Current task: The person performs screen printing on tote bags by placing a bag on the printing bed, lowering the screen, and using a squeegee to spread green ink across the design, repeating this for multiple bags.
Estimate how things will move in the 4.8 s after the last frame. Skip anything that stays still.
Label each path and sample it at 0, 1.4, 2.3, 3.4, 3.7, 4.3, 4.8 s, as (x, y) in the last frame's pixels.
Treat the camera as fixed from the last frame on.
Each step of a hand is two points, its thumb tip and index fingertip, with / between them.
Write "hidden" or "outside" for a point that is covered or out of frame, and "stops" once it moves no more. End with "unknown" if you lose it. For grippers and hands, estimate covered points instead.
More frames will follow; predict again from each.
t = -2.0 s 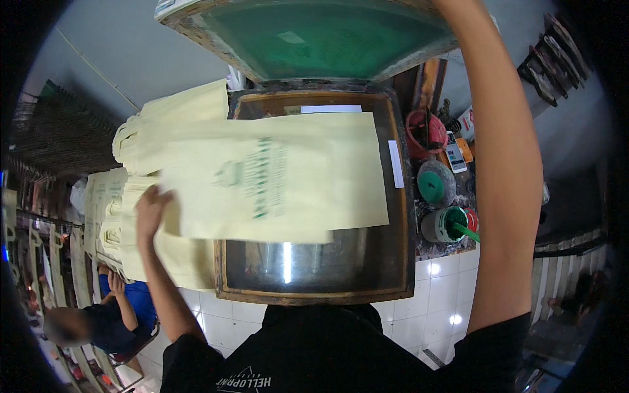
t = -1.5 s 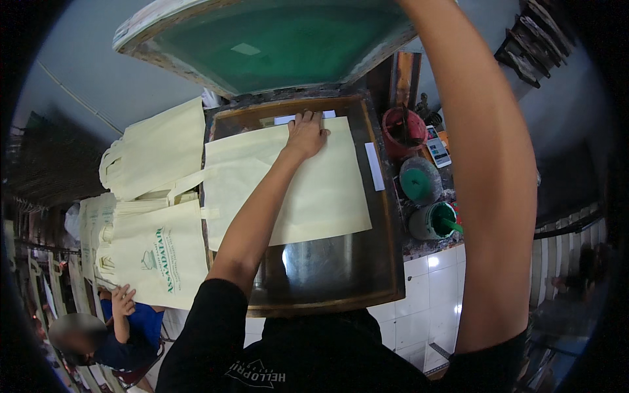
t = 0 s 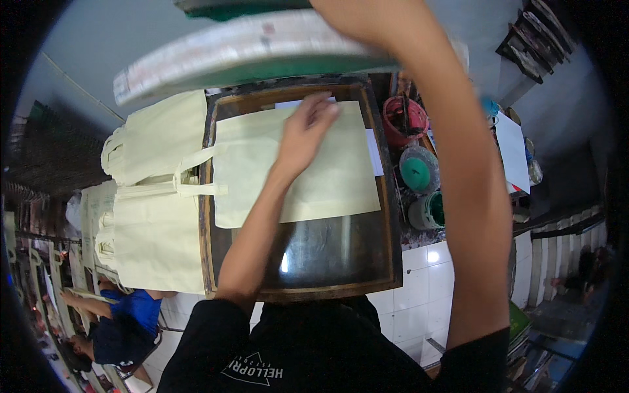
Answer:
screen printing frame with green ink: (285, 51) (303, 160) (297, 161) (260, 127) (260, 42) (280, 14) (313, 8)
metal squeegee: (251, 6) (285, 97) (286, 136) (253, 102) outside outside outside
cream tote bag: (297, 163) (297, 163) (297, 163) (297, 163) (293, 161) (140, 221) (70, 273)
left hand: (342, 115)/(329, 99) (286, 254)/(297, 255) (264, 139)/(262, 132) (219, 187)/(169, 155) (235, 187)/(212, 166) (97, 213)/(87, 212) (198, 214)/(185, 189)
right hand: outside (296, 99)/(303, 92) (291, 140)/(316, 131) (326, 109)/(329, 91) outside outside outside

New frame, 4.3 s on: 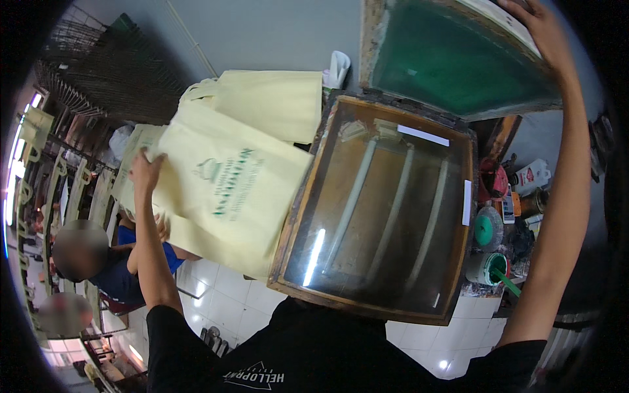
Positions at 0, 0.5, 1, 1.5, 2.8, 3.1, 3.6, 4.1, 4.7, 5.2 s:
screen printing frame with green ink: (457, 59) (468, 60) (465, 59) (467, 63) (453, 62) (448, 61) (447, 64) (445, 62) (457, 93) (409, 185)
metal squeegee: (507, 13) outside (512, 3) hidden hidden hidden hidden hidden (472, 53) (406, 213)
cream tote bag: (232, 183) (125, 208) (125, 208) (125, 208) hidden hidden hidden hidden hidden hidden
cream tote bag: hidden (234, 212) (233, 210) (232, 208) (378, 191) (378, 191) hidden hidden (328, 158) (328, 158)
left hand: (169, 151)/(156, 146) (283, 196)/(280, 167) (270, 196)/(273, 178) (260, 198)/(269, 182) (446, 157)/(437, 140) (452, 191)/(449, 158) unknown
right hand: (504, 0)/(519, 2) (519, 9)/(535, 6) (517, 14)/(531, 10) (509, 10)/(530, 14) outside outside outside outside (502, 70)/(505, 67) (423, 225)/(430, 222)

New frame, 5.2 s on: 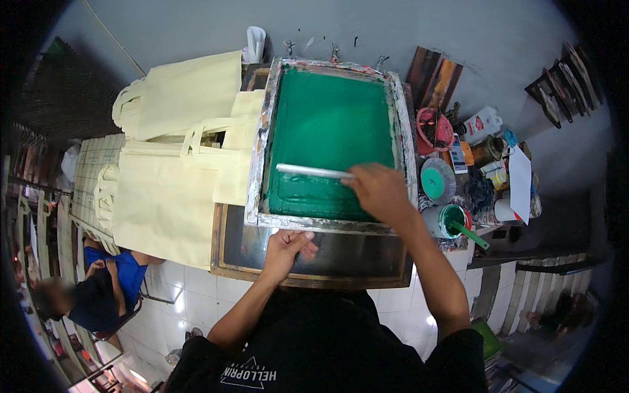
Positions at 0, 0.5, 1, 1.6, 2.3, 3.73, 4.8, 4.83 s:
screen printing frame with green ink: (332, 145) (332, 147) (328, 149) (331, 147) (331, 147) (350, 21) (342, 17) (341, 18)
metal squeegee: (326, 174) (334, 197) (321, 74) (326, 92) (323, 193) hidden hidden hidden
cream tote bag: (244, 138) (244, 138) (244, 138) (244, 138) (244, 138) (238, 149) (113, 214) (113, 214)
cream tote bag: hidden hidden hidden hidden hidden (349, 150) (324, 152) (323, 152)
left hand: (310, 233)/(314, 242) (310, 236)/(313, 245) (302, 242)/(313, 244) (307, 92)/(302, 87) (298, 194)/(295, 186) (151, 162)/(139, 155) (396, 148)/(383, 114) (396, 148)/(383, 114)
right hand: (348, 183)/(356, 179) (362, 198)/(363, 191) (337, 82)/(343, 76) (333, 100)/(357, 96) (333, 199)/(359, 192) outside outside outside

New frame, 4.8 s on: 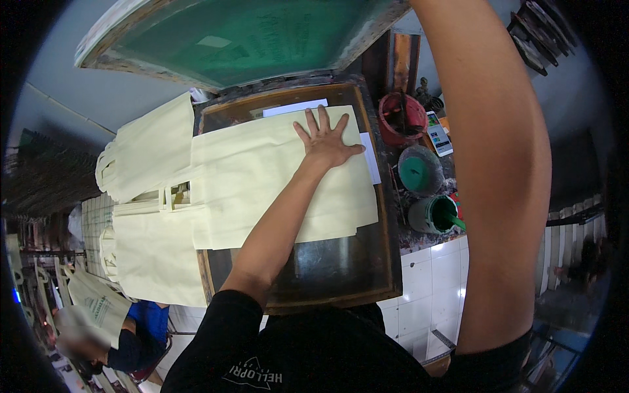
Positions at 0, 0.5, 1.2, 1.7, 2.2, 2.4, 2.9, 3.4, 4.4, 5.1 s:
screen printing frame with green ink: (246, 39) (252, 46) (294, 166) (301, 166) (291, 169) (291, 169) (291, 169) (291, 168) (249, 42) (245, 39)
metal squeegee: hidden hidden (287, 217) (281, 136) (277, 99) (270, 114) (277, 183) (298, 241) hidden hidden
cream tote bag: (287, 175) (209, 179) (209, 179) (209, 179) (209, 179) (209, 179) (209, 179) (209, 179) (200, 203) (132, 241)
left hand: (364, 150)/(342, 116) (359, 123)/(329, 87) (289, 263)/(296, 266) (290, 270)/(297, 269) (261, 180)/(262, 167) (249, 122)/(246, 111) (256, 190)/(250, 184) (262, 270)/(228, 234) (137, 220)/(128, 219) unknown
right hand: outside outside (318, 225)/(318, 215) (303, 139)/(307, 131) (284, 104)/(306, 93) (280, 118)/(303, 107) (292, 188)/(316, 176) (320, 250)/(320, 239) outside outside

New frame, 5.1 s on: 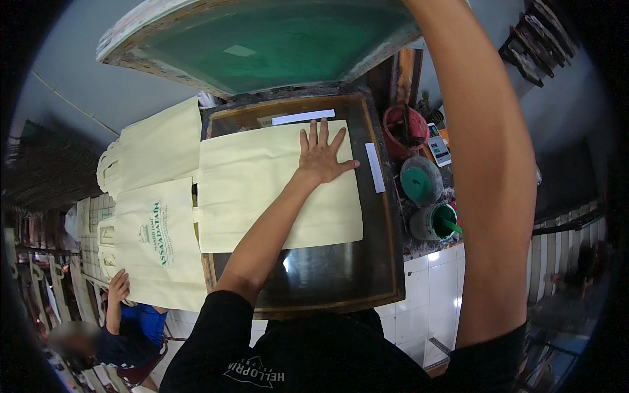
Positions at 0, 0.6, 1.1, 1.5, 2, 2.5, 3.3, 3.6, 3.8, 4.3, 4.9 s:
screen printing frame with green ink: (267, 47) (264, 45) (264, 46) (266, 47) (288, 160) (303, 173) (304, 176) stops
metal squeegee: hidden hidden hidden hidden (258, 151) (294, 228) (282, 97) (271, 97) (271, 106) (281, 147) (282, 115)
cream tote bag: (287, 188) (286, 185) (293, 181) (294, 179) (209, 192) stops
right hand: outside outside outside outside (311, 173)/(316, 154) (322, 232)/(327, 225) (296, 99)/(304, 92) (280, 100)/(293, 89) (275, 108)/(290, 95) (291, 146)/(303, 128) (297, 115)/(319, 107)

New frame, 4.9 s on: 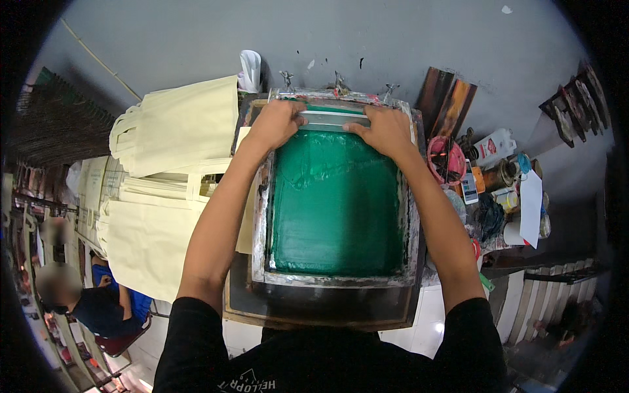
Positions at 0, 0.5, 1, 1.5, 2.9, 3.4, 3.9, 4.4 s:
screen printing frame with green ink: (336, 192) (336, 192) (336, 192) (342, 189) (356, 51) (342, 43) (337, 45) (349, 57)
metal squeegee: (332, 121) (331, 169) (329, 254) (338, 253) hidden hidden hidden hidden
left hand: (306, 120)/(303, 109) (299, 168)/(297, 159) (293, 257)/(292, 250) (282, 284)/(204, 248) (370, 150)/(363, 138) (397, 171)/(389, 142) (405, 181)/(395, 148) (409, 170)/(392, 134)
right hand: (348, 125)/(370, 121) (344, 175)/(374, 168) (344, 258)/(372, 252) (387, 266)/(389, 255) outside outside outside outside

